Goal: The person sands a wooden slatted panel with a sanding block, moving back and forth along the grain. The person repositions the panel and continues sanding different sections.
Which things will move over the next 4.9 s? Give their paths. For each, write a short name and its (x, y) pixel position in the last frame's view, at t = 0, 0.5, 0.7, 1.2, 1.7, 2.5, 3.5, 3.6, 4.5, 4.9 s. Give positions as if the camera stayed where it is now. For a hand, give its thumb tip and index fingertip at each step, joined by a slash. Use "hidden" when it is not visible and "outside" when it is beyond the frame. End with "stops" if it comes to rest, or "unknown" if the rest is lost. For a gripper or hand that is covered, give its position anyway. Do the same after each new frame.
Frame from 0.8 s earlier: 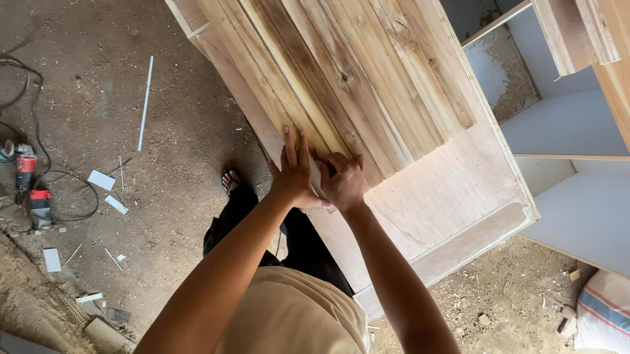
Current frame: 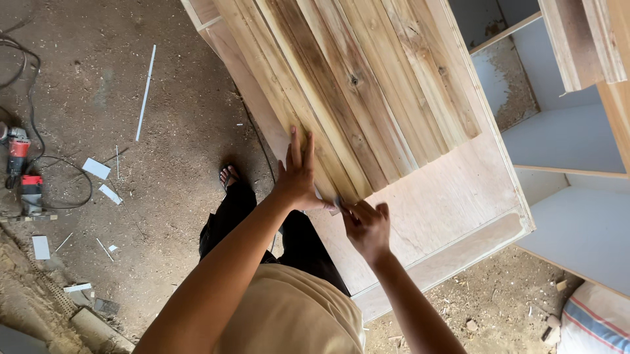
small folded piece of sandpaper: (342, 206) (345, 192) (332, 179) (337, 189) (325, 167) (344, 194) (350, 218) (345, 205) (305, 134) (346, 210)
left hand: (334, 209)/(309, 132) (331, 211)/(310, 133) (332, 209)/(310, 132) (330, 210)/(307, 134) (328, 207)/(311, 133) (331, 212)/(309, 133) (329, 211)/(307, 134) (331, 210)/(308, 133) (330, 211)/(289, 139) (328, 210)/(292, 142)
right hand: (343, 209)/(341, 209) (345, 195)/(344, 195) (327, 178)/(329, 177) (329, 187)/(332, 186) (318, 165)/(322, 164) (341, 197)/(346, 195) (346, 219)/(347, 224) (343, 205)/(345, 209) (307, 133)/(303, 134) (342, 204)/(341, 209)

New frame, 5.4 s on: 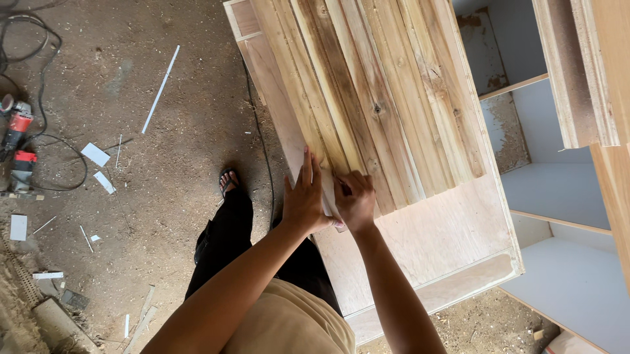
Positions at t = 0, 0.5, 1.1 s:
small folded piece of sandpaper: (342, 184) (369, 244) (374, 296)
left hand: (342, 227)/(316, 157) (345, 227)/(322, 162) (351, 222)/(352, 172)
right hand: (335, 180)/(337, 182) (365, 235)/(368, 240) (369, 298)/(373, 301)

